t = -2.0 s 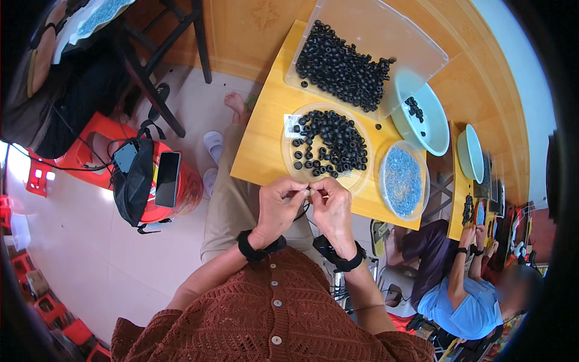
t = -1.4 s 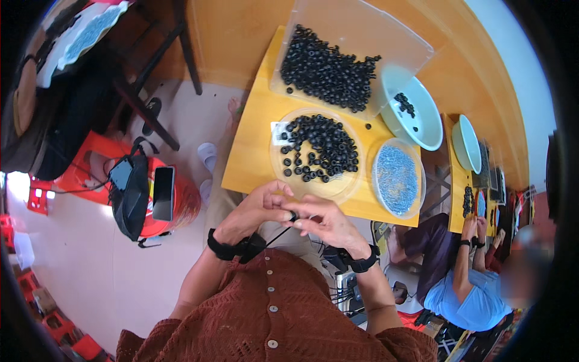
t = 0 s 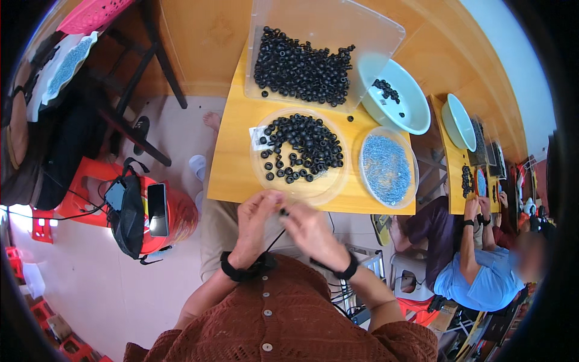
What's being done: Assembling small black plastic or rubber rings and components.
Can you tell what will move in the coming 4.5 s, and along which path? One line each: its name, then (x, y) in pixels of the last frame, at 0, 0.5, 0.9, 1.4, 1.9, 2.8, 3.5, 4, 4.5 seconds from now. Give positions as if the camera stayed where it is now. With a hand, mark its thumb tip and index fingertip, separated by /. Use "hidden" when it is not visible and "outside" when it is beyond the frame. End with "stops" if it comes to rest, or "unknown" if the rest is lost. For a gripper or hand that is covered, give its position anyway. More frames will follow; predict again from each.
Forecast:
small black ring: hidden hidden hidden (292, 175) (275, 206) (269, 207) stops
left hand: (273, 196)/(282, 198) (262, 199)/(269, 201) (263, 198)/(268, 201) (261, 199)/(266, 200) (268, 205)/(273, 195) (263, 206)/(269, 199) stops
right hand: (287, 219)/(286, 209) (369, 129)/(368, 118) (301, 176)/(301, 172) (291, 178)/(289, 169) (281, 209)/(278, 194) (324, 181)/(330, 178) (327, 183)/(331, 180) (329, 183)/(329, 179) (300, 198)/(302, 194)

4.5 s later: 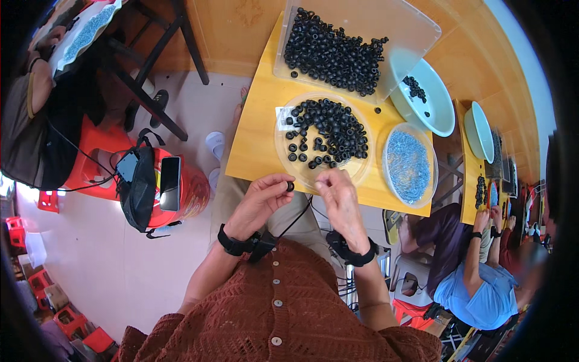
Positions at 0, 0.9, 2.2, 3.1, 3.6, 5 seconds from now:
small black ring: (289, 186) (298, 195) (283, 186) (296, 183) (299, 187) (298, 174)
small black ring cap: hidden hidden (316, 148) (302, 183) (301, 186) (301, 173)
left hand: (282, 184)/(291, 178) (291, 193)/(297, 187) (275, 185)/(281, 180) (289, 182)/(295, 176) (295, 188)/(297, 181) (294, 176)/(294, 172)
right hand: (322, 184)/(324, 181) (305, 197)/(304, 191) (321, 152)/(319, 146) (309, 186)/(305, 178) (310, 188)/(305, 182) (303, 179)/(303, 172)

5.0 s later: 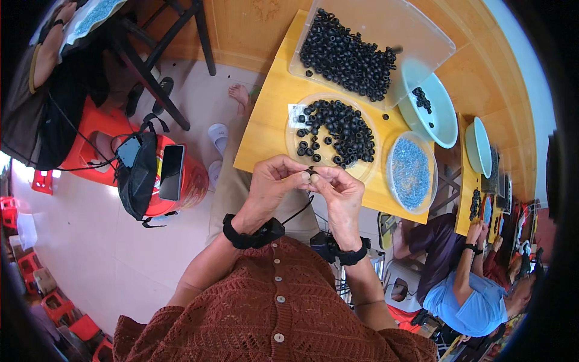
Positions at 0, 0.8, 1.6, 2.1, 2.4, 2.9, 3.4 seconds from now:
small black ring: (309, 172) (307, 176) (299, 204) (340, 182) (364, 168) (393, 150) hidden
small black ring cap: (312, 171) (309, 176) (302, 204) (342, 182) (366, 169) (394, 151) hidden
left hand: (305, 174)/(306, 170) (304, 176)/(305, 172) (298, 202)/(308, 183) (309, 186)/(318, 194) (304, 180)/(315, 196) (289, 170)/(304, 178) (289, 176)/(301, 184)
right hand: (314, 177)/(314, 171) (305, 183)/(313, 165) (299, 216)/(290, 204) (288, 219)/(293, 207) (286, 220)/(293, 207) (387, 156)/(388, 147) (386, 149)/(384, 145)

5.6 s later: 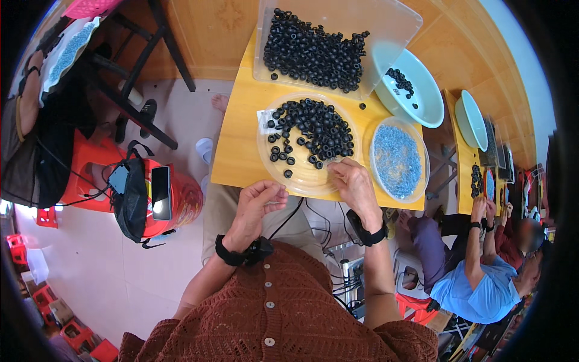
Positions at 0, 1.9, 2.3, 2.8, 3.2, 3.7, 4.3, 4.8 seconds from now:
small black ring: hidden hidden hidden (295, 140) (324, 232) (291, 248) (267, 240) (268, 231)
right hand: (337, 177)/(333, 167) (334, 176)/(332, 177) (332, 177)/(329, 177) (330, 170)/(328, 170) (332, 167)/(332, 168) (333, 164)/(334, 162) (279, 237)/(274, 229) (279, 237)/(271, 223)

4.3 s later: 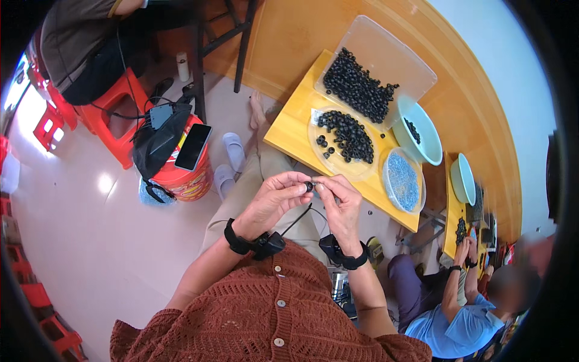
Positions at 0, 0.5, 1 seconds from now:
small black ring: (308, 186) (307, 185) (313, 167)
left hand: (301, 186)/(308, 179) (302, 185)/(304, 178) (308, 166)/(312, 161)
right hand: (320, 187)/(318, 179) (314, 194)/(316, 173) (348, 148)/(345, 140)

